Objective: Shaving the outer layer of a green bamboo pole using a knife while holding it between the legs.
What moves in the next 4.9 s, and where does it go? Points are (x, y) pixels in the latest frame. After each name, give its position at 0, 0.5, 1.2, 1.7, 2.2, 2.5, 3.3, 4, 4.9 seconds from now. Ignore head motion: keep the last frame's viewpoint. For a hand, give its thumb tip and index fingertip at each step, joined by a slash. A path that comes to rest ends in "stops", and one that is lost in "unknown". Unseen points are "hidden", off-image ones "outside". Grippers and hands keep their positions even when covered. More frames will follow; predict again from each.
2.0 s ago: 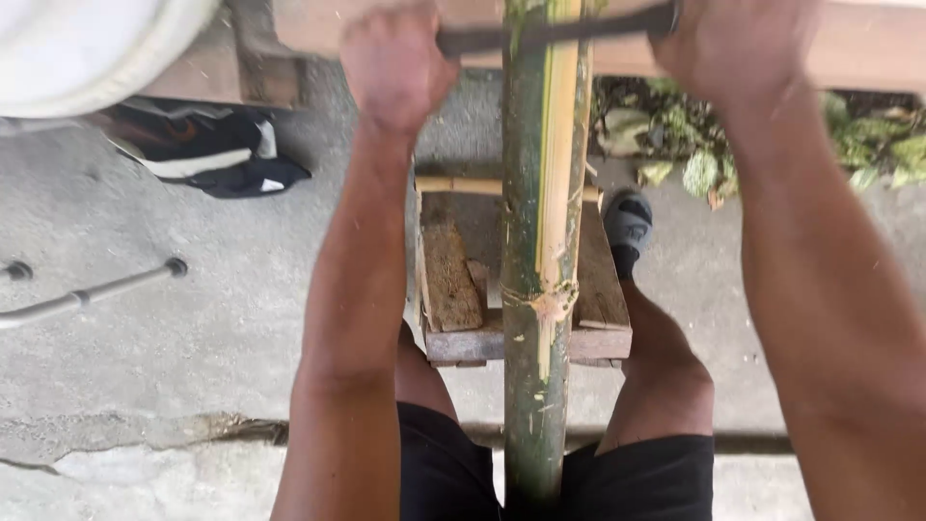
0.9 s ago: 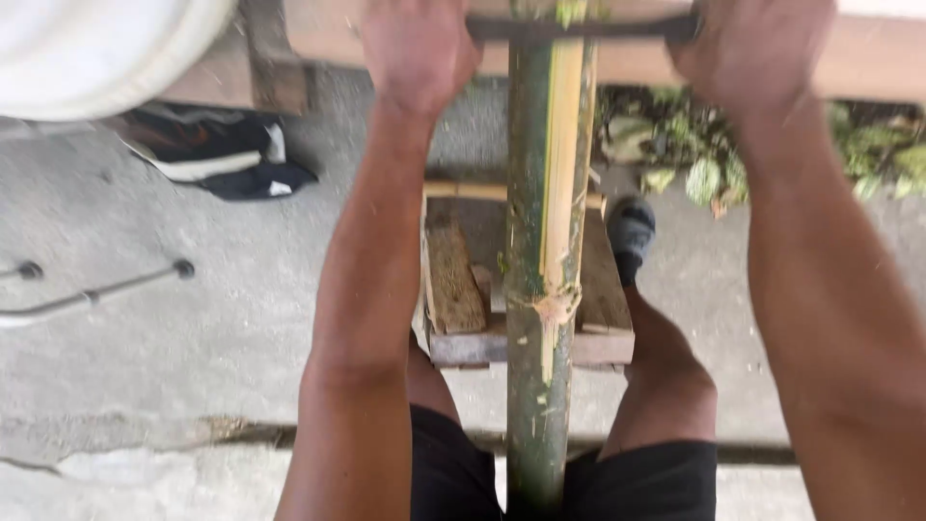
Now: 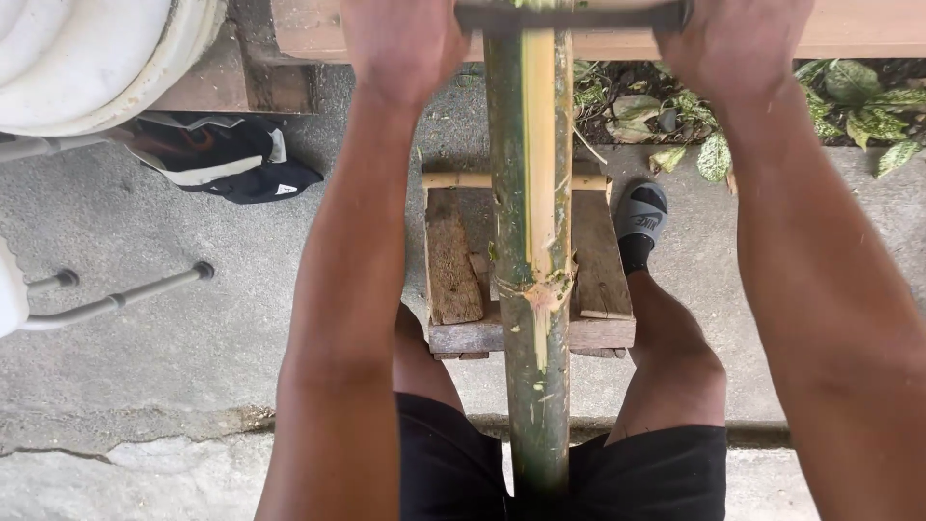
long dark-bladed knife: (567, 17) (561, 11) (536, 250) (532, 68) (563, 280) (548, 213) (543, 241) (555, 286) (543, 298)
left hand: (443, 25)/(435, 37) (443, 68)/(431, 65) (454, 244)/(450, 250) (440, 66)/(433, 56) (506, 280)/(464, 271) (519, 221)/(462, 204) (513, 251)/(456, 247) (519, 300)/(464, 284) (456, 301)/(438, 293)

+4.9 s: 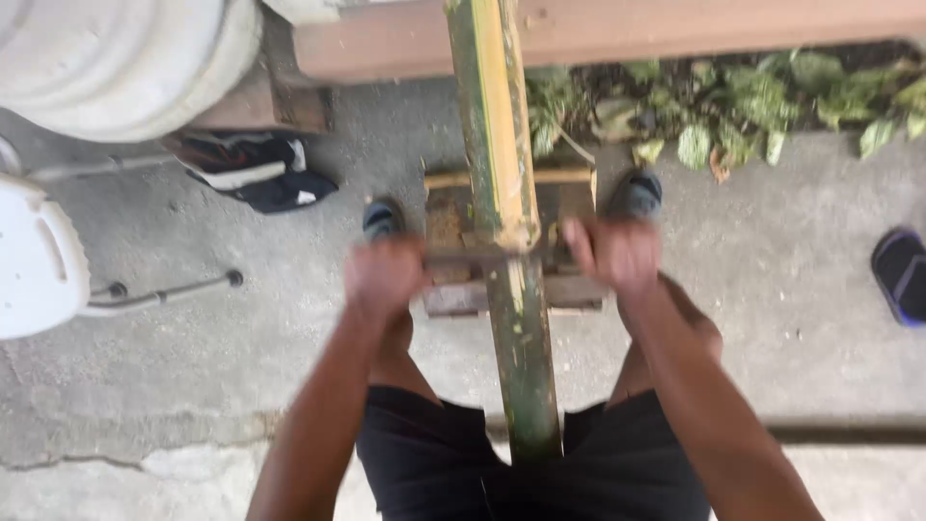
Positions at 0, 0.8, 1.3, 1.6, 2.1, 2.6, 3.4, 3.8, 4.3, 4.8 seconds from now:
long dark-bladed knife: (503, 256) (488, 239) (501, 293) (497, 226) (512, 191) (500, 234) (522, 250) (516, 258) (525, 304) (527, 309)
green bamboo pole: (506, 217) (506, 217) (506, 217) (506, 217) (506, 217) (510, 241) (508, 212) stops
left hand: (425, 265)/(410, 260) (410, 266)/(400, 257) (419, 290)/(408, 280) (426, 253)/(407, 248) (453, 254)/(429, 207) (551, 373)/(509, 331) (455, 277)/(435, 247) (441, 267)/(429, 263) (449, 300)/(435, 282) (446, 311)/(437, 309)
right hand: (568, 237)/(590, 236) (573, 215)/(577, 218) (577, 237)/(586, 246) (580, 204)/(592, 227) (593, 174)/(601, 193) (573, 204)/(593, 226) (602, 244)/(613, 264) (588, 221)/(609, 244) (593, 253)/(610, 276) (592, 266)/(609, 287)

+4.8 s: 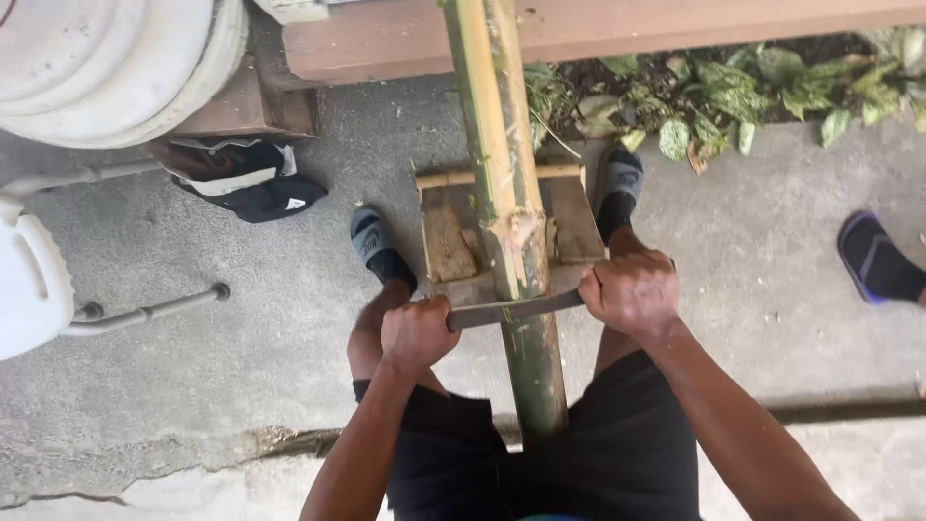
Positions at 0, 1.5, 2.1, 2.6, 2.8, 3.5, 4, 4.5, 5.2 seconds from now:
long dark-bladed knife: (528, 307) (517, 271) (493, 166) (474, 62) (477, 72) (468, 26) (492, 116) (476, 55) (513, 226)
left hand: (448, 315)/(439, 313) (439, 277)/(426, 274) (411, 185)/(392, 179) (391, 83)/(365, 85) (389, 88)/(366, 89) (386, 31)/(364, 25) (416, 112)/(388, 110) (395, 75)/(371, 58) (428, 225)/(411, 238)
right hand: (589, 260)/(607, 280) (588, 221)/(604, 252) (574, 118)/(592, 156) (567, 13)/(566, 32) (574, 27)/(579, 57) unknown

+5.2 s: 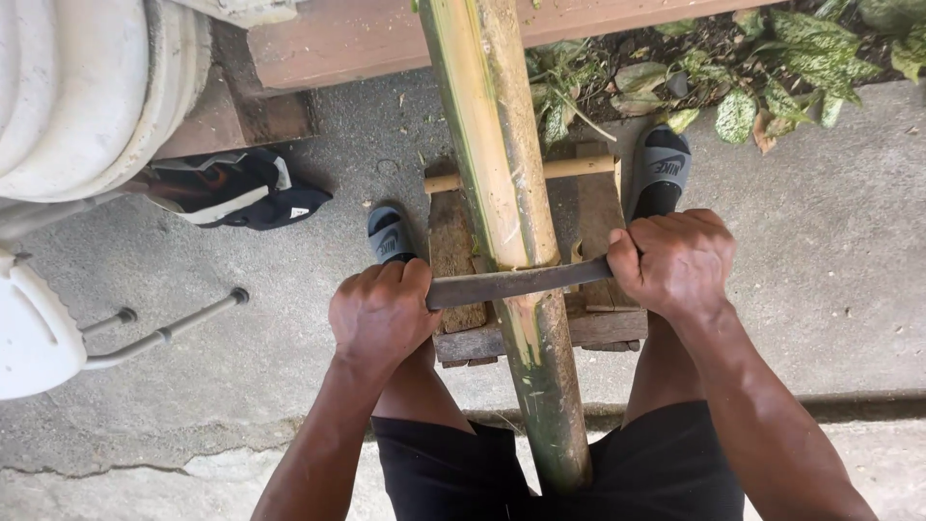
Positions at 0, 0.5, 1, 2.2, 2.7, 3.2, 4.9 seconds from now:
long dark-bladed knife: (528, 281) (502, 172) (491, 104) (457, 13) (513, 225) (490, 53) (486, 21)
left hand: (428, 275)/(408, 299) (394, 160)/(369, 195) (376, 122)/(359, 118) (354, 36)/(328, 34) (414, 204)/(393, 239) (374, 65)/(353, 66) (383, 50)/(355, 39)
right hand: (623, 224)/(642, 256) (611, 108)/(637, 153) (624, 27)/(627, 70) unknown

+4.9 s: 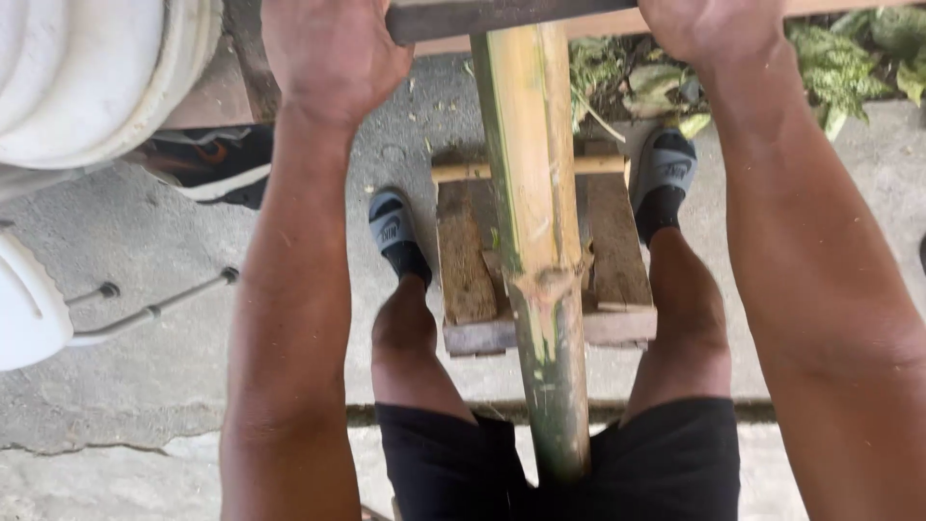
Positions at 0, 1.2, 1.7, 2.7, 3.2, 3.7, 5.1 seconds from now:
long dark-bladed knife: (518, 10) outside outside (571, 223) (553, 136) (530, 25) (518, 15)
left hand: (407, 35)/(378, 21) outside (460, 13)/outside (522, 237)/(466, 230) unknown

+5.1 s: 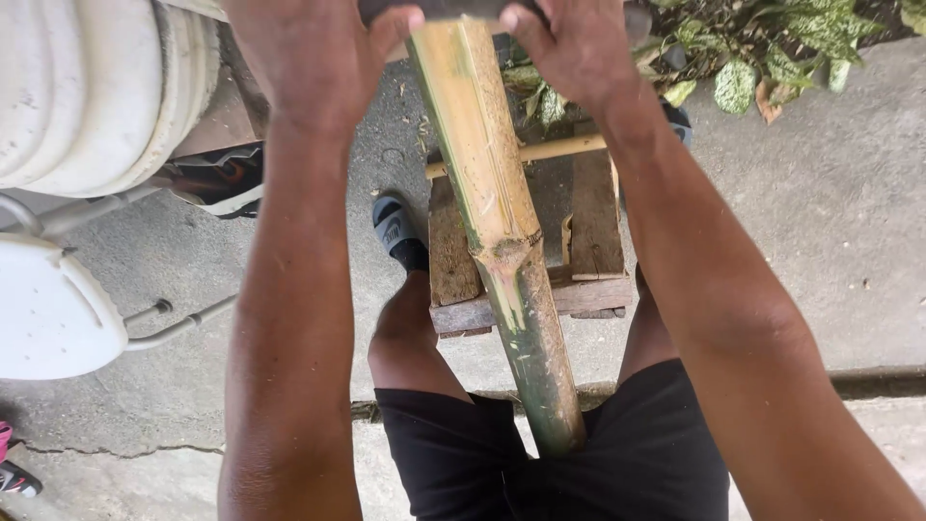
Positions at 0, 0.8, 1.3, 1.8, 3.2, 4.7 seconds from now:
long dark-bladed knife: (451, 7) (504, 177) (494, 134) (483, 86) (473, 89) (481, 129)
left hand: (404, 13)/outside (472, 201)/(419, 203) unknown

